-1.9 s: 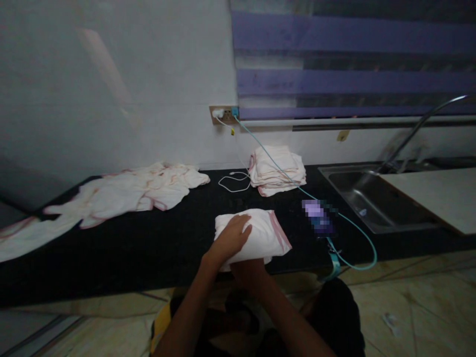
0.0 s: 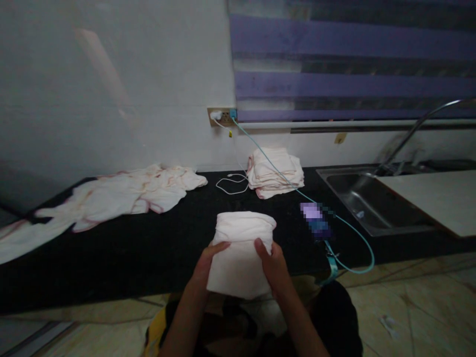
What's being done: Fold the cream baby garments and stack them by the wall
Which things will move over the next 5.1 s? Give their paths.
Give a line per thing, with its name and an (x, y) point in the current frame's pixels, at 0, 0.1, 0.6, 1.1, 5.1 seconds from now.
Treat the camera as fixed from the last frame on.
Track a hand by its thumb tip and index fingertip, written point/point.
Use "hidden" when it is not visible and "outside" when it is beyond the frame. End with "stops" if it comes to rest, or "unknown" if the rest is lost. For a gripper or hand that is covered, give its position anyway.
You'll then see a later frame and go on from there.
cream baby garment with pink trim: (242, 253) (244, 255) (249, 244) (252, 265) (246, 289)
left hand: (233, 241)/(237, 234) (236, 242)/(238, 233) (238, 250)/(236, 232) (231, 281)/(249, 266) (236, 276)/(231, 259)
right hand: (257, 237)/(251, 240) (261, 234)/(254, 241) (265, 250)/(265, 231) (277, 260)/(266, 242) (263, 279)/(264, 261)

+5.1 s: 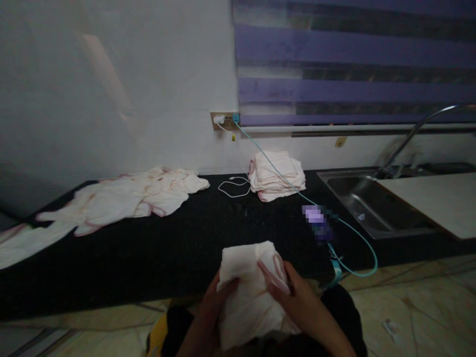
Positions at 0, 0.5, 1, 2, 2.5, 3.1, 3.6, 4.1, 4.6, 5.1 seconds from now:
cream baby garment with pink trim: (251, 293) (255, 276) (249, 186) (273, 157) (271, 166) (272, 162) stops
left hand: (241, 280)/(235, 263) (247, 254)/(243, 241) (243, 176)/(242, 168) (268, 150)/(268, 143) (270, 159)/(270, 161) (272, 159)/(266, 149) (247, 233)/(249, 221) stops
right hand: (268, 283)/(268, 264) (270, 267)/(274, 240) (261, 182)/(260, 171) (273, 154)/(274, 147) unknown

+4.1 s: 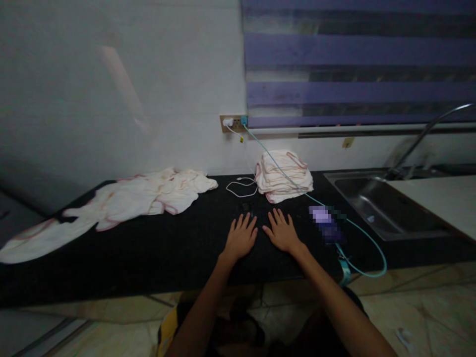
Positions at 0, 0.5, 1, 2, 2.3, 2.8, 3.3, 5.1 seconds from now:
right hand: (263, 227)/(269, 214) (264, 227)/(269, 213) (265, 226)/(269, 214) (266, 226)/(269, 214) (266, 226)/(269, 214) (266, 226)/(269, 214) (266, 227)/(269, 215) (259, 251)/(246, 238)

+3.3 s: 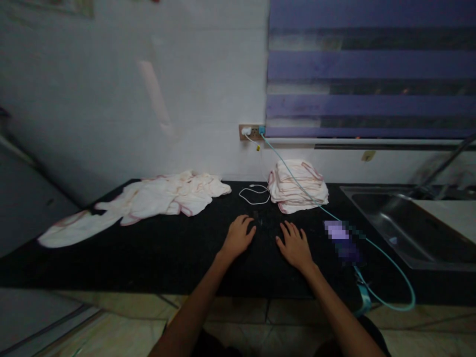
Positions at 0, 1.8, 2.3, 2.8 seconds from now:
loose bunch of cream baby garments: (149, 199) (149, 199) (146, 207) (144, 214)
left hand: (253, 225)/(252, 218) (225, 233)/(221, 222) unknown
right hand: (278, 238)/(281, 225) (270, 263)/(257, 248) (290, 271)/(273, 255) (299, 270)/(289, 256)

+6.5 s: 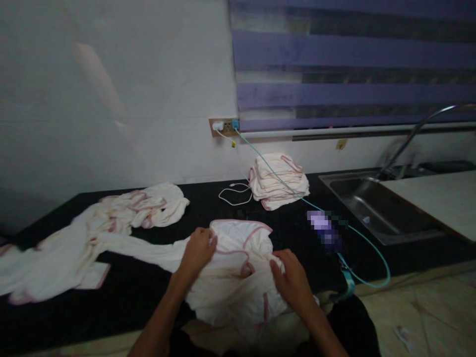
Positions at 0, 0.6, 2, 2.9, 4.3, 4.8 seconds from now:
cream long-sleeved baby garment with pink trim: (234, 273) (239, 289) (235, 298) (244, 270) (238, 269) (237, 271)
left hand: (218, 237)/(216, 240) (221, 230)/(211, 235) (148, 234)/(140, 219) (204, 205)/(198, 204) (264, 251)/(269, 240) (261, 236)/(256, 223)
right hand: (276, 263)/(272, 259) (272, 273)/(271, 265) (317, 285)/(303, 264) unknown

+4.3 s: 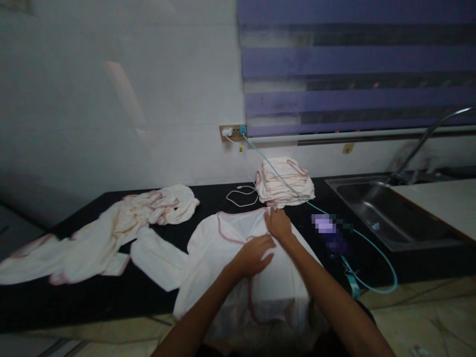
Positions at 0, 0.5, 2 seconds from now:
left hand: (267, 249)/(272, 240) (265, 236)/(260, 223) (282, 234)/(273, 216)
right hand: (265, 213)/(270, 210) (290, 241)/(296, 233) (385, 216)/(392, 226)

